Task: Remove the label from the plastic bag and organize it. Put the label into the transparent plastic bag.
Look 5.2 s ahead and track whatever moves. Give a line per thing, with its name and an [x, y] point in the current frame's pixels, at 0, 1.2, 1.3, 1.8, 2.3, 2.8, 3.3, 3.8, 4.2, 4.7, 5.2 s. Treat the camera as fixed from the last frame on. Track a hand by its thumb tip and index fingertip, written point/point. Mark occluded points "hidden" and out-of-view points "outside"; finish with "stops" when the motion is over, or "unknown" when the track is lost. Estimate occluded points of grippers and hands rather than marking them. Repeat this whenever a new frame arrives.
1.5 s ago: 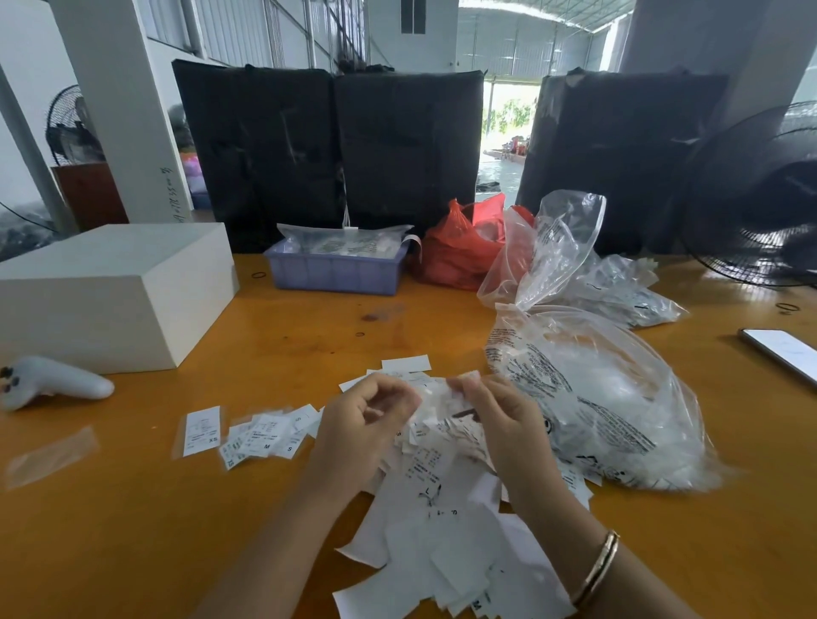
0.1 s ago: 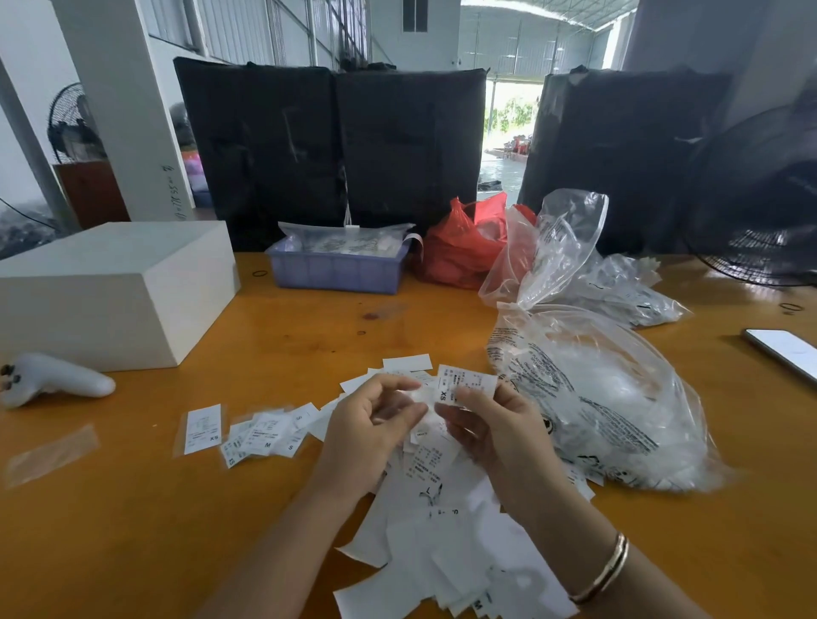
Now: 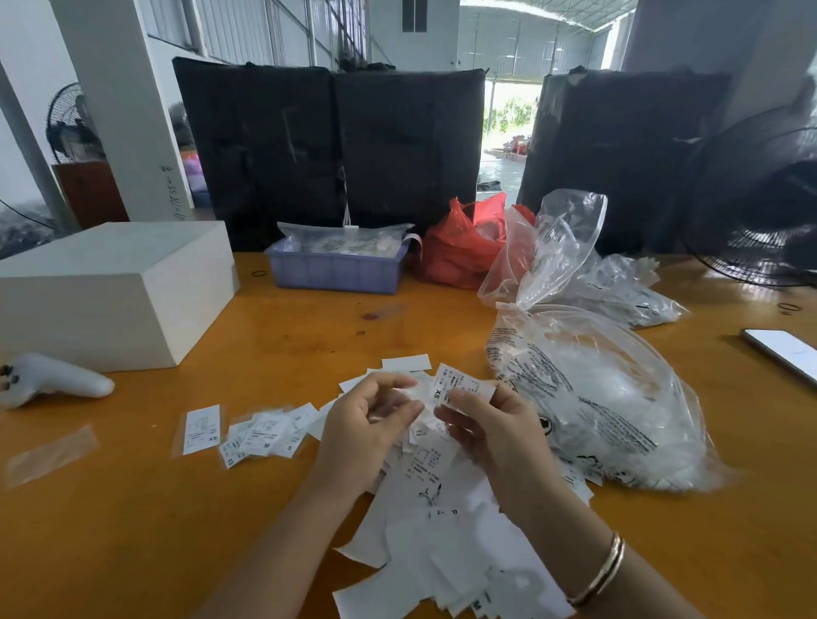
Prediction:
white printed label: [461, 389] [439, 402] [440, 403] [420, 422] [406, 430] [366, 405] [315, 421] [265, 438] stops
small clear plastic sleeve: [411, 408] [413, 421] [413, 421] [415, 425] [406, 427] [366, 405] [315, 420] [265, 435] stops
small clear plastic sleeve: hidden hidden hidden hidden hidden hidden hidden hidden hidden [544, 355] [430, 407]
left hand: [420, 399]/[417, 384] [416, 410]/[419, 397] [419, 407]/[420, 396] [419, 401]/[418, 386] [411, 390]/[408, 377] [359, 378]/[369, 354] [256, 409]/[267, 369] [425, 427]/[431, 414] [425, 425]/[429, 409] [419, 413]/[426, 400] [423, 393]/[434, 399]
right hand: [443, 392]/[452, 391] [444, 398]/[449, 385] [443, 394]/[448, 385] [431, 399]/[443, 375] [423, 401]/[418, 408] [443, 401]/[439, 389] [470, 385]/[457, 381] [579, 392]/[569, 412] [578, 382]/[562, 381] [556, 346]/[546, 335] [445, 401]/[435, 377]

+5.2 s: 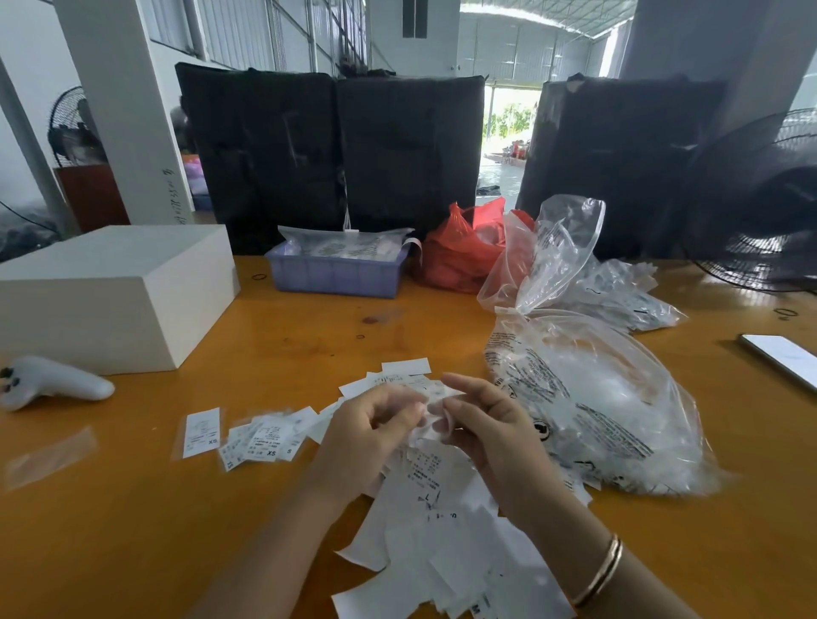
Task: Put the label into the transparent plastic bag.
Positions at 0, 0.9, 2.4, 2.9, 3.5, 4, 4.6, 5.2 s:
small clear plastic sleeve: [430, 411] [407, 413] [395, 408] [397, 403] [399, 401] [402, 398] [409, 408] [401, 400]
white printed label: hidden hidden hidden [459, 387] [454, 387] [451, 397] [441, 407] [461, 382]
left hand: [423, 396]/[434, 403] [403, 397]/[407, 399] [388, 388]/[401, 381] [390, 386]/[400, 378] [387, 386]/[398, 375] [391, 386]/[397, 373] [398, 392]/[402, 380] [388, 383]/[398, 377]
right hand: [444, 405]/[435, 381] [556, 379]/[565, 369] [422, 435]/[440, 442] [459, 389]/[466, 390] [454, 388]/[463, 390] [448, 397]/[454, 395] [443, 402]/[445, 403] [461, 383]/[466, 383]

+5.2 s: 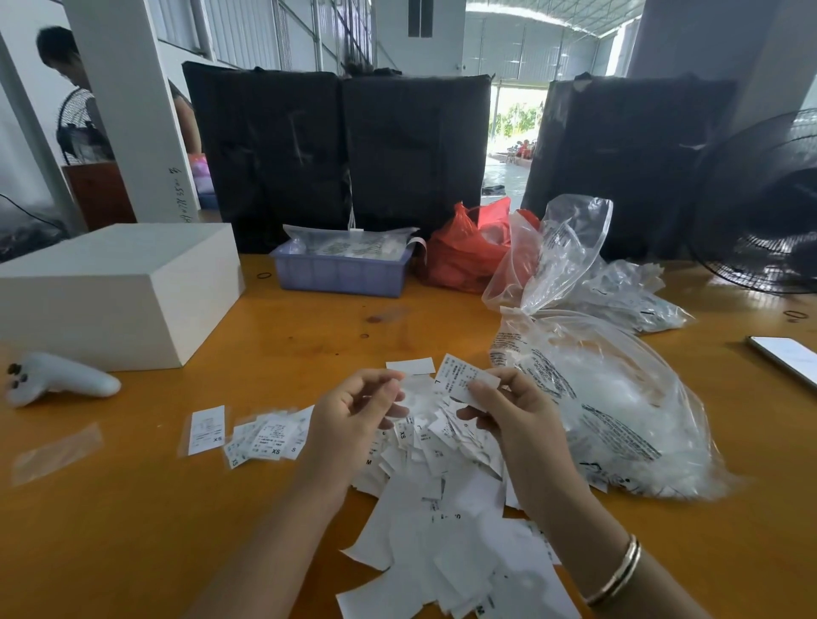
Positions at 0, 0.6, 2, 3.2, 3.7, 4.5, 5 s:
white printed label: [466, 382] [453, 394] [442, 413] [467, 385] [467, 386] [457, 392] [460, 391]
left hand: [393, 382]/[403, 377] [394, 381]/[406, 377] [409, 396]/[409, 375] [390, 379]/[392, 374] [396, 386]/[395, 374] [397, 385]/[396, 369] [391, 376]/[388, 365]
right hand: [466, 383]/[471, 383] [455, 392]/[458, 396] [443, 410]/[441, 398] [467, 386]/[476, 378] [467, 388]/[476, 382] [456, 394]/[465, 383] [459, 390]/[467, 375]

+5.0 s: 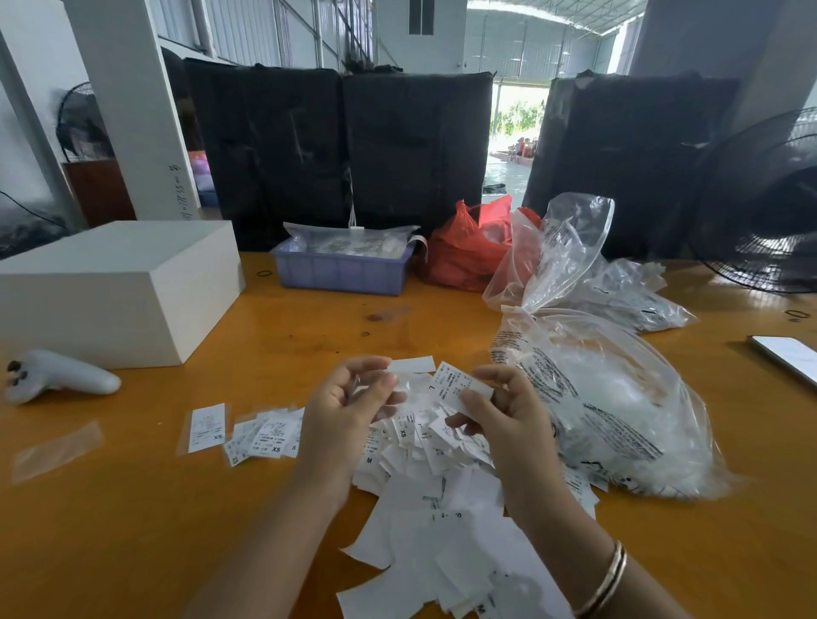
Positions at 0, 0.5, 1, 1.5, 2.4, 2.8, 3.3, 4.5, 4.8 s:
small clear plastic sleeve: [397, 387] [402, 394] [407, 401] [418, 417] [420, 400] [418, 407] [419, 409] [281, 387] [278, 402]
white printed label: [461, 389] [437, 405] [438, 400] [451, 397] [467, 384] [457, 391] [452, 396] [279, 394] [277, 407]
left hand: [391, 374]/[389, 363] [396, 381]/[394, 366] [406, 389]/[395, 363] [424, 406]/[421, 386] [429, 410]/[428, 402] [421, 402]/[423, 398] [420, 396]/[425, 395] [277, 369]/[280, 360] [263, 410]/[266, 403]
right hand: [460, 389]/[468, 373] [435, 407]/[439, 387] [449, 403]/[450, 379] [443, 409]/[439, 407] [452, 386]/[449, 386] [444, 396]/[440, 409] [442, 400]/[436, 408] [489, 380]/[481, 376] [533, 365]/[524, 356]

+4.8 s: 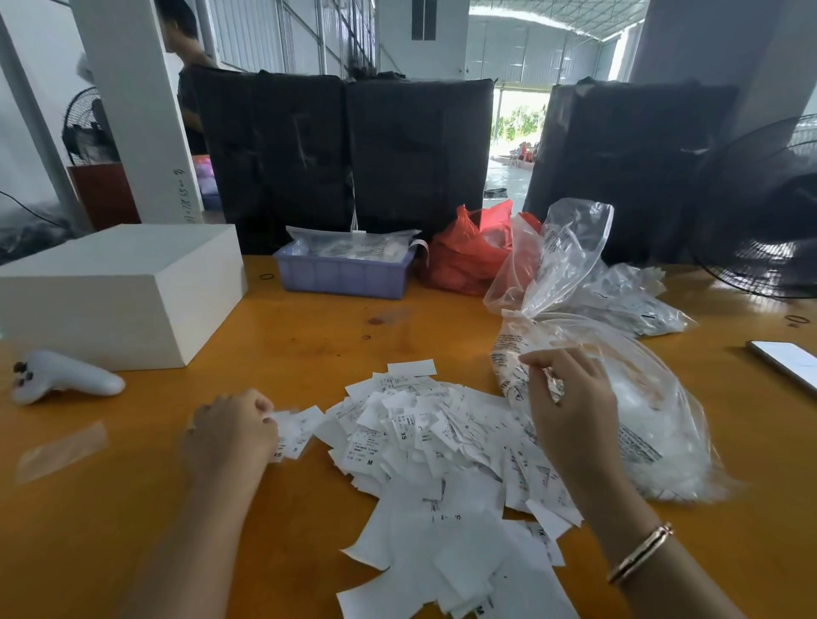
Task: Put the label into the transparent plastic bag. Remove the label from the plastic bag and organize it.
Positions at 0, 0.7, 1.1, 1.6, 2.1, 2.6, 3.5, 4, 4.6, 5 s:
small clear plastic sleeve: [281, 403] [274, 439] stops
white printed label: [279, 409] [274, 442] stops
small clear plastic sleeve: hidden hidden [447, 404] [427, 410] [431, 408] [395, 393] [388, 388] [407, 400] [425, 412] [423, 411]
left hand: [264, 412]/[268, 404] [441, 440]/[454, 426] [422, 393]/[444, 389] [418, 396]/[421, 401] [428, 393]/[428, 379] [398, 387]/[390, 366] [380, 380]/[381, 365] [396, 389]/[409, 386] [418, 401]/[430, 397] [416, 397]/[428, 395]
right hand: [532, 369]/[524, 359] [580, 400]/[565, 375] [469, 395]/[459, 376] [429, 415]/[429, 384] [437, 413]/[440, 379] [437, 425]/[432, 406] [441, 420]/[445, 429] [472, 386]/[470, 392] [460, 393]/[463, 385] [460, 394]/[466, 390]

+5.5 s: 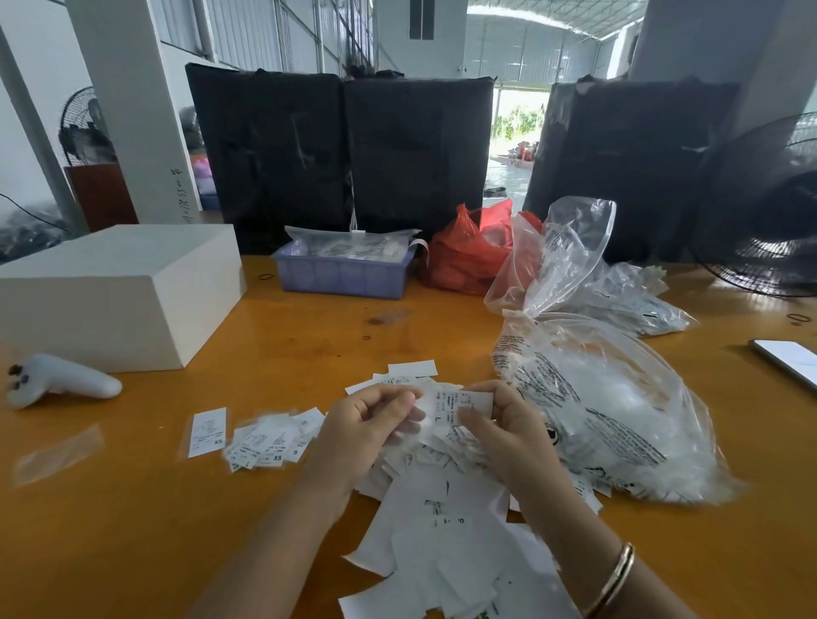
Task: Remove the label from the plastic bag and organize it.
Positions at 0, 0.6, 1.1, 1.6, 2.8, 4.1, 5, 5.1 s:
white printed label: [462, 408] [460, 399] [458, 408] [457, 407] [464, 399] [435, 413] [429, 408] [426, 413]
left hand: [408, 392]/[422, 392] [412, 391]/[421, 392] [410, 396]/[416, 394] [418, 406]/[420, 398] [407, 393]/[413, 393] [424, 404]/[420, 391] [413, 404]/[414, 386] [413, 406]/[417, 389]
right hand: [454, 406]/[453, 402] [451, 403]/[455, 392] [449, 405]/[452, 395] [446, 407]/[449, 397] [454, 402]/[455, 397] [441, 419]/[448, 396] [451, 406]/[438, 401] [442, 413]/[429, 409]

